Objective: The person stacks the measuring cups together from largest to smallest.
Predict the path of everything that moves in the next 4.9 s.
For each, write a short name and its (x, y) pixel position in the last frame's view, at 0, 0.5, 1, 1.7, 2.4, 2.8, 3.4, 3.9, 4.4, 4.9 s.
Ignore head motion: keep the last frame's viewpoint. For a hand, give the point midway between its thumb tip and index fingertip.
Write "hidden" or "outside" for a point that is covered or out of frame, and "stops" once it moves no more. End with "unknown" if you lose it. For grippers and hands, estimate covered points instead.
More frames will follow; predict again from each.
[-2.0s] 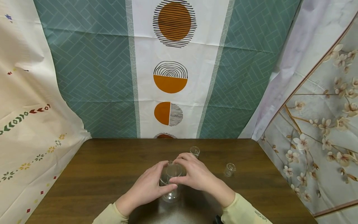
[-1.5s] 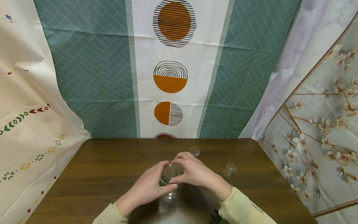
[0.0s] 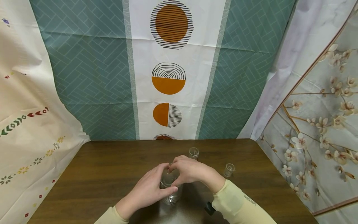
medium glass measuring cup: (173, 180) (173, 181) (173, 182) (172, 183) (173, 184) (173, 185) stops
right hand: (169, 182) (169, 182) (169, 183) (169, 183) (168, 182) (168, 181) (169, 178) (170, 176) (171, 173) (172, 172)

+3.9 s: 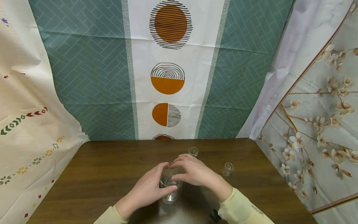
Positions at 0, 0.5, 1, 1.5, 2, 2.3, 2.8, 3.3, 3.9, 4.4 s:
right hand: (170, 175) (171, 172) (171, 171) (173, 171) (175, 170) (176, 169) (179, 166) (182, 163) (185, 161) (187, 160)

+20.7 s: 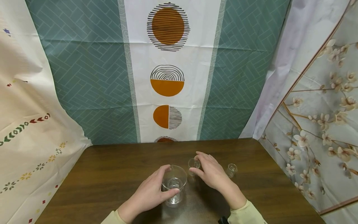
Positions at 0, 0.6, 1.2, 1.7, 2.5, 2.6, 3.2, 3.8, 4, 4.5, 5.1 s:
small glass measuring cup: (194, 166) (193, 165) (193, 163) (192, 162) (192, 162) (191, 162) (190, 163) (187, 165) (186, 165) (185, 166) (182, 169)
right hand: (191, 165) (190, 165) (190, 163) (189, 162) (188, 162) (188, 162) (186, 164) (184, 167) (183, 167) (182, 168) (179, 170)

